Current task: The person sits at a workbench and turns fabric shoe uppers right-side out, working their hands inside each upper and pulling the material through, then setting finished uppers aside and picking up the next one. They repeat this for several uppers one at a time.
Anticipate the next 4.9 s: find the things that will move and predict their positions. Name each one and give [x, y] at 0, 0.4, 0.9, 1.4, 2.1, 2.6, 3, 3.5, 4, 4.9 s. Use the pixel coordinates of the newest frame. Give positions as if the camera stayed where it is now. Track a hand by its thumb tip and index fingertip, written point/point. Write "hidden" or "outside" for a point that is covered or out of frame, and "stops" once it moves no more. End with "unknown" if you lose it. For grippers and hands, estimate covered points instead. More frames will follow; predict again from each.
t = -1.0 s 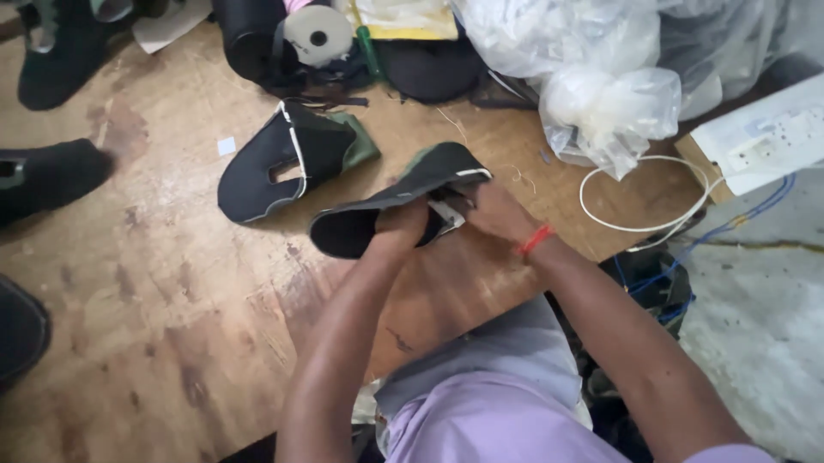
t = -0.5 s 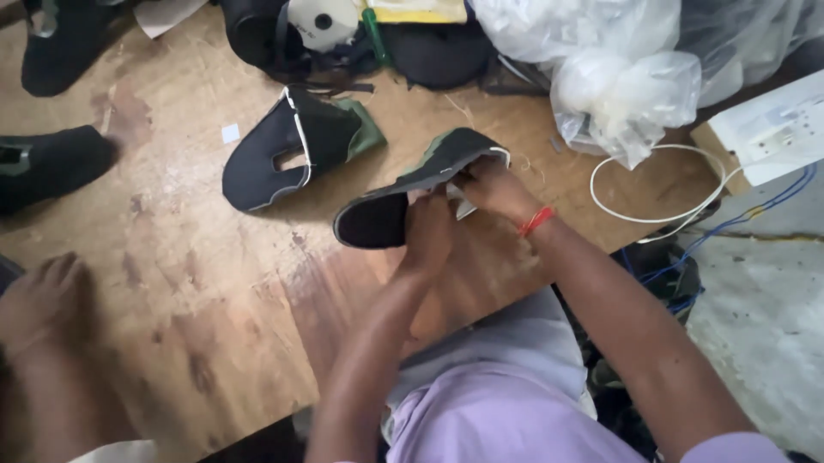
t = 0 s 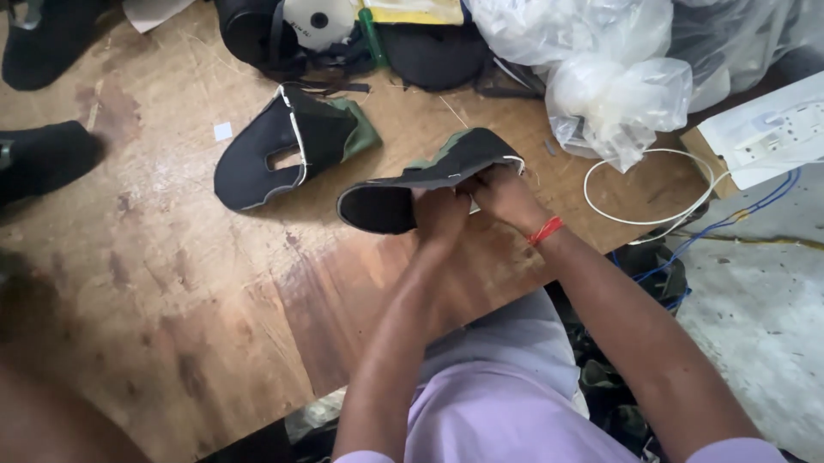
black and green shoe upper: [431, 176] [430, 188] [440, 199] [441, 193] [434, 191] [436, 200] [438, 196] [431, 185] [431, 179] [431, 200]
left hand: [462, 185]/[456, 178] [455, 189]/[466, 202] [459, 193]/[462, 164] [428, 207]/[427, 185] [415, 227]/[413, 211] [449, 206]/[446, 194] [449, 207]/[447, 200] [436, 186]/[432, 172] [430, 190]/[430, 178] [479, 249]/[477, 229]
right hand: [467, 182]/[462, 187] [469, 201]/[464, 190] [468, 206]/[461, 184] [490, 196]/[478, 179] [491, 210]/[480, 195] [474, 241]/[477, 209] [465, 266]/[468, 208] [452, 257]/[451, 203] [454, 262]/[444, 217] [461, 242]/[442, 226]

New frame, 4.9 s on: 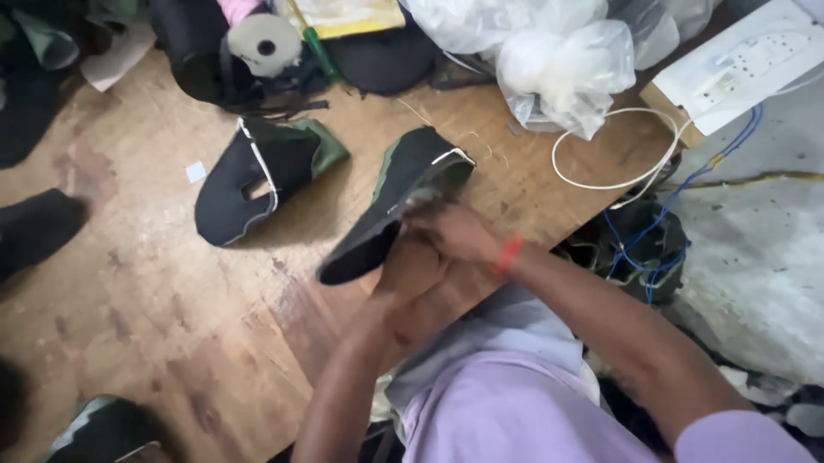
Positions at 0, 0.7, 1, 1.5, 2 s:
black and green shoe upper: [397, 199] [444, 201] [452, 183] [462, 183] [469, 178]
left hand: [451, 239]/[447, 219] [422, 215]/[412, 211] [413, 215]/[408, 193] [420, 202]/[427, 182] [430, 218]/[430, 208]
right hand: [434, 235]/[413, 223] [433, 243]/[428, 235] [441, 202]/[423, 181] [428, 193]/[420, 164] [450, 177]/[439, 167]

